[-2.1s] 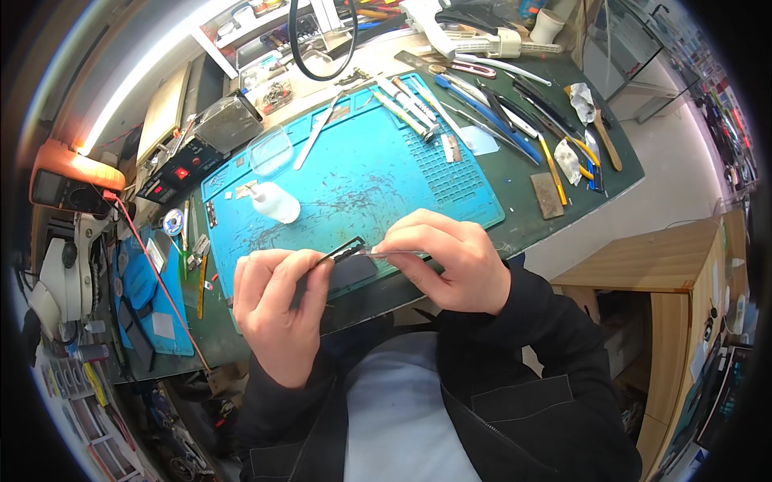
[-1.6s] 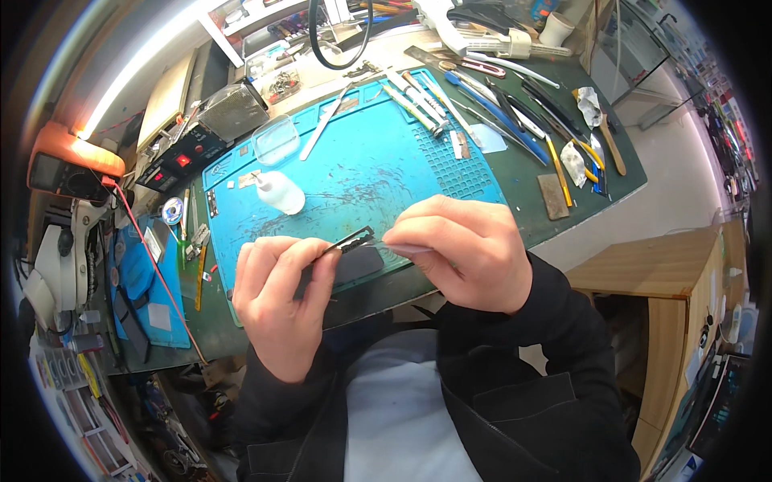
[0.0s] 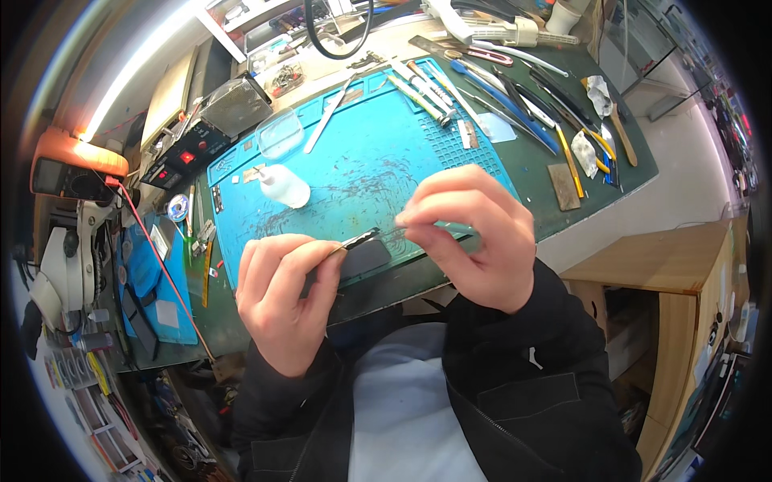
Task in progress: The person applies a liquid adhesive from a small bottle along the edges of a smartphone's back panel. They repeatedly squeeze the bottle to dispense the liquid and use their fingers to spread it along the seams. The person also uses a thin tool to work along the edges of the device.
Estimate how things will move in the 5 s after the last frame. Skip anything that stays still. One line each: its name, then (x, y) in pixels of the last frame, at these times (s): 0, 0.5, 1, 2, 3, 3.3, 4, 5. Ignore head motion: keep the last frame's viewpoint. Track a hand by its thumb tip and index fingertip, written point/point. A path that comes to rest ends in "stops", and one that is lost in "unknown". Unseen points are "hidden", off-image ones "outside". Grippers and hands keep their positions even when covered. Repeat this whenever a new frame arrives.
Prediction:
gray smartphone: (359, 259) (359, 259) (359, 259) (359, 259) (359, 259) (359, 259) (323, 268) (263, 271)
thin razor blade: (358, 239) (359, 231) (355, 230) (340, 227) (338, 214) (314, 217) (236, 252) hidden
translucent plastic pry card: (422, 225) hidden hidden hidden hidden hidden hidden (350, 301)
left hand: (334, 255)/(329, 245) (335, 247)/(325, 242) (337, 246)/(327, 240) (324, 247)/(316, 240) (319, 238)/(312, 231) (301, 242)/(291, 237) (217, 261)/(207, 260) (240, 271)/(191, 215)
right hand: (408, 229)/(410, 212) (406, 254)/(390, 242) (401, 257)/(387, 243) (388, 229)/(376, 227) (379, 247)/(375, 222) (391, 247)/(403, 240) (383, 234)/(396, 231) (332, 298)/(330, 289)

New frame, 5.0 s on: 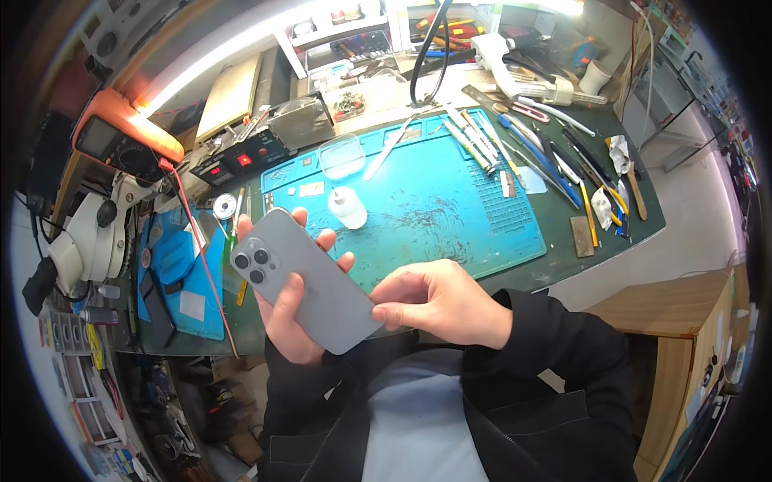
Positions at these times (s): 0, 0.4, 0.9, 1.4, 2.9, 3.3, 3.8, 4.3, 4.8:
gray smartphone: (308, 282) (307, 287) (312, 296) (318, 296) (325, 288) (326, 288) (320, 285) (327, 288) (329, 292)
small white squeeze bottle: (347, 207) (347, 207) (347, 207) (347, 207) (370, 266) (365, 266) (407, 169) (400, 175) (400, 175)
left hand: (299, 278)/(249, 218) (284, 268)/(256, 224) (288, 278)/(258, 239) (298, 282)/(263, 241) (266, 260)/(285, 231) (267, 259)/(285, 230) (252, 262)/(273, 224) (268, 256)/(289, 224) (270, 257)/(290, 227)
right hand: (378, 314)/(373, 306) (371, 306)/(377, 306) (372, 310)/(378, 309) (373, 309)/(378, 307) (402, 262)/(363, 253) (398, 264)/(361, 256) (411, 192)/(418, 152) (391, 273)/(392, 271) (372, 298)/(382, 305)

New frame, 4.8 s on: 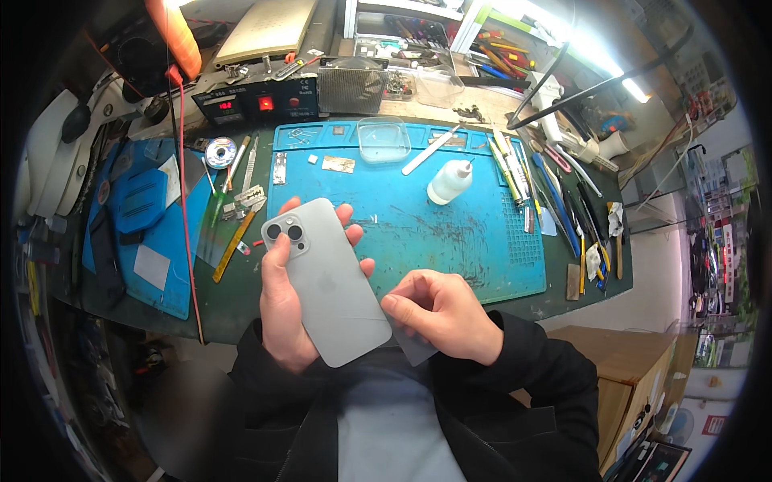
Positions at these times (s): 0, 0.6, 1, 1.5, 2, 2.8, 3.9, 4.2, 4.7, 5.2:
translucent plastic pry card: (413, 331) (419, 328) (414, 312) (417, 316) (419, 315) (414, 325) (411, 323) (411, 322) (411, 318) (411, 315)
small white squeeze bottle: (450, 182) (450, 182) (449, 211) (422, 255) (469, 182) (456, 179) stops
left hand: (275, 231)/(301, 199) (276, 229)/(301, 200) (276, 228)/(300, 199) (278, 225)/(303, 198) (277, 225)/(304, 197) (282, 226)/(295, 186) (285, 231)/(292, 190) (297, 232)/(304, 192) (309, 239)/(317, 201) (310, 237)/(320, 202)
right hand: (385, 302)/(388, 310) (409, 286)/(419, 277) (441, 224)/(437, 184) (436, 253)/(403, 242) (448, 206)/(460, 168) (380, 304)/(380, 305) (380, 294)/(380, 297) (379, 291)/(380, 295) (379, 284)/(379, 287) (384, 274)/(379, 280)

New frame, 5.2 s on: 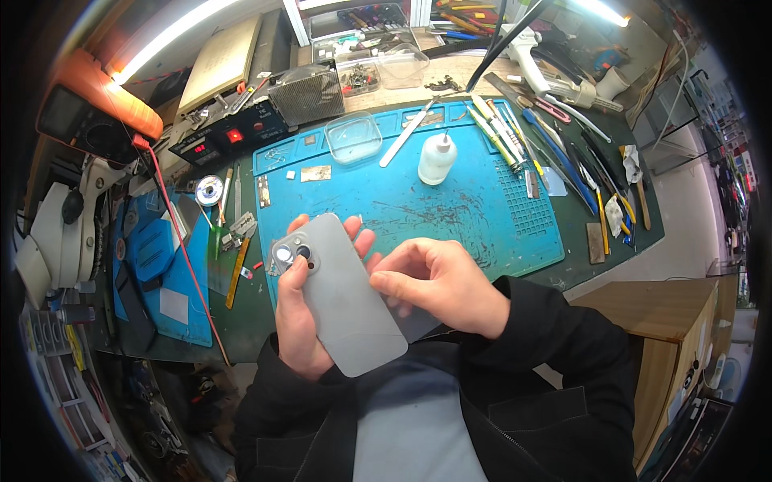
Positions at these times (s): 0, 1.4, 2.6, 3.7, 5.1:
translucent plastic pry card: (414, 311) (416, 290) (414, 312) (407, 305) (400, 296)
small white squeeze bottle: (437, 159) (408, 231) (450, 160) stops
right hand: (376, 274)/(378, 280) (426, 227)/(392, 215) (376, 283)/(385, 283) (372, 271)/(376, 275) (366, 258)/(368, 261)

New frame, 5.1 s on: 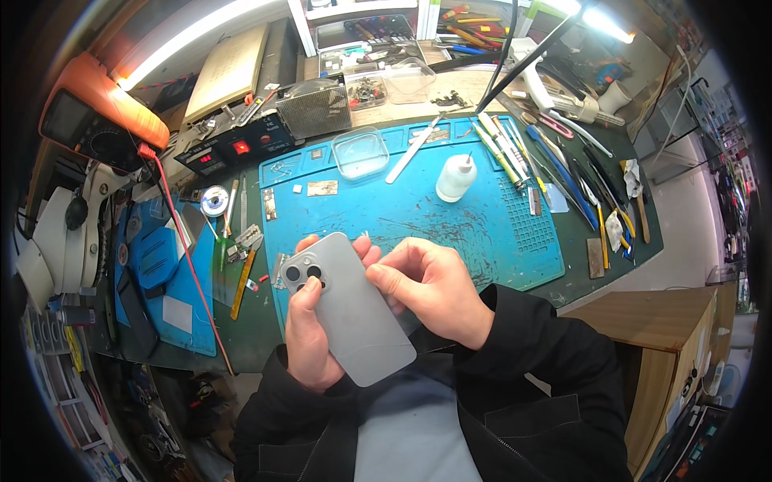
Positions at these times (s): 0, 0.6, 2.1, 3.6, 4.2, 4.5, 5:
gray smartphone: (349, 308) (348, 309) (339, 275) (342, 311) (340, 252) (341, 251) (337, 258)
thin razor blade: (280, 270) (280, 270) hidden (270, 273) (418, 232) (441, 182) (425, 192)
translucent plastic pry card: (405, 311) (405, 308) (345, 249) hidden (268, 240) (278, 249) (272, 258)
left hand: (313, 276)/(320, 234) (311, 277)/(320, 235) (340, 275)/(255, 225) (313, 332)/(287, 310) (326, 302)/(299, 262) (326, 297)/(314, 264) (324, 305)/(307, 268)
right hand: (373, 273)/(374, 276) (370, 270)/(372, 274) (371, 282)/(375, 260) (289, 256)/(288, 244) (404, 244)/(404, 228) (419, 199)/(425, 185) (407, 204)/(420, 194)

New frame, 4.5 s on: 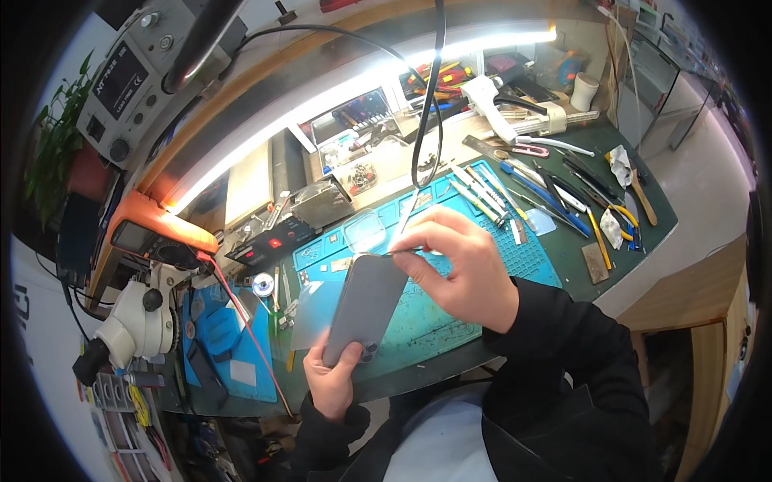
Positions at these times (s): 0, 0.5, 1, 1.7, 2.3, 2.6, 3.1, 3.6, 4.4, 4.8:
gray smartphone: (365, 308) (364, 315) (365, 316) (372, 324) (365, 342) (382, 333) (376, 353) (376, 345) (392, 348) (383, 342)
thin razor blade: (396, 252) (393, 258) (392, 258) (400, 276) (401, 338) (403, 330) (409, 354) (437, 347) hidden hidden
translucent plastic pry card: (316, 313) (313, 321) (315, 322) (321, 337) (331, 343) (332, 323) (325, 341) (343, 327) (369, 341) (374, 325)
left hand: (357, 345)/(347, 321) (357, 352)/(342, 325) (358, 354)/(344, 325) (360, 355)/(348, 329) (364, 359)/(330, 323) (364, 348)/(329, 316) (363, 388)/(322, 383) (436, 349)/(416, 318) (446, 340)/(444, 328) (453, 339)/(440, 321)
right hand: (398, 263)/(398, 252) (396, 267)/(399, 258) (397, 267)/(396, 259) (402, 284)/(405, 275) (413, 334)/(400, 322) (424, 326)/(410, 314) (422, 352)/(420, 333) (444, 341)/(440, 324) (473, 340)/(466, 327) (421, 356)/(420, 317)

